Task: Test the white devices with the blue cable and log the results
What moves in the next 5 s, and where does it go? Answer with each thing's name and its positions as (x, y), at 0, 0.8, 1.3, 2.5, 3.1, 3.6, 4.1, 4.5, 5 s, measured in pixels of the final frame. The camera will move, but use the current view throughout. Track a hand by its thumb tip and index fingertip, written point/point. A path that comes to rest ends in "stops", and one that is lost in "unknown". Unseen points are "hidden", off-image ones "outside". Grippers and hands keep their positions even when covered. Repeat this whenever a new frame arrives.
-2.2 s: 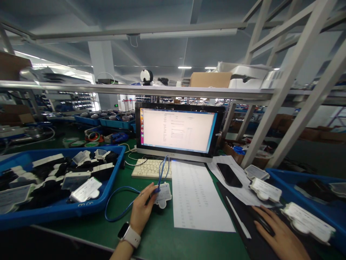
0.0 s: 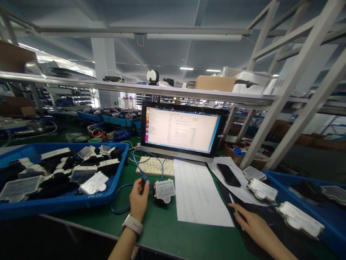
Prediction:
white pen: (236, 210) (188, 194) (216, 207) (221, 206) (225, 205) (225, 205) (225, 202) (222, 206) (222, 206)
right hand: (236, 213)/(228, 206) (184, 191)/(179, 184) (210, 216)/(207, 201) (206, 197)/(207, 199) (209, 198)/(211, 204) (208, 199)/(211, 205) (208, 199)/(210, 204) (209, 206)/(211, 213) (209, 206)/(211, 213)

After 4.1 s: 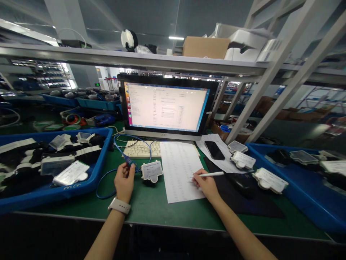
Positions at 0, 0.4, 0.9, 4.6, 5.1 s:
right hand: (194, 174)/(195, 178) (194, 180)/(196, 185) (194, 180)/(196, 185) unknown

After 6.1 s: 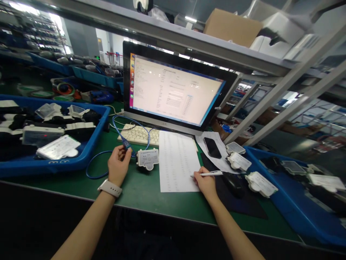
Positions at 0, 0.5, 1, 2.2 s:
blue cable: (125, 144) (126, 143) (126, 143) (123, 154)
left hand: (132, 150)/(128, 147) (132, 150)/(127, 146) (132, 150)/(127, 146) (127, 149)/(111, 138)

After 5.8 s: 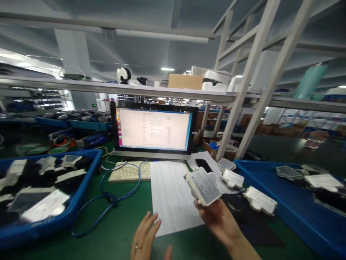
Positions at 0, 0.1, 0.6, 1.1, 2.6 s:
white and black device: (203, 188) (187, 198) (151, 225) (152, 226) (136, 203)
left hand: (162, 239)/(160, 221) (159, 243)/(154, 221) (140, 252)/(133, 229) (139, 252)/(140, 232) (105, 196)/(101, 210)
right hand: (210, 197)/(202, 191) (197, 210)/(185, 205) (158, 239)/(149, 235) (156, 239)/(150, 233) (142, 215)/(137, 205)

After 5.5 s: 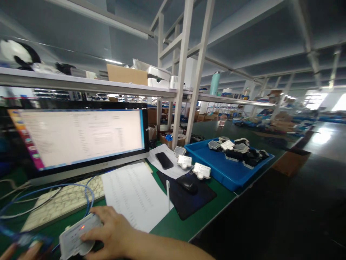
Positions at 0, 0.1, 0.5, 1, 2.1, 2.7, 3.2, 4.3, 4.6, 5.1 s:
blue cable: hidden hidden (24, 243) (21, 248) (26, 245) (23, 246) (58, 230) (65, 237) stops
right hand: outside/(83, 237) outside/(82, 240) (93, 251)/(80, 245) (91, 251)/(80, 245) (90, 252)/(80, 245) (91, 251)/(81, 242) (94, 252)/(80, 235) (184, 189)/(182, 181) stops

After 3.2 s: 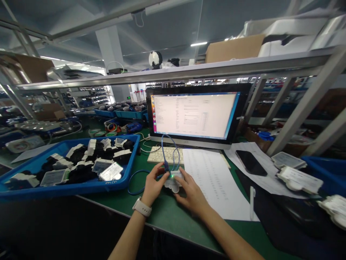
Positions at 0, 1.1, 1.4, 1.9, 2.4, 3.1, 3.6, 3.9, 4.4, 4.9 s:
blue cable: (165, 168) (167, 174) stops
black computer mouse: (300, 215) (298, 214) (293, 213) stops
left hand: (169, 175)/(164, 163) (168, 179)/(168, 172) stops
right hand: (179, 193)/(173, 178) (283, 211)/(282, 198) (283, 211)/(278, 197) stops

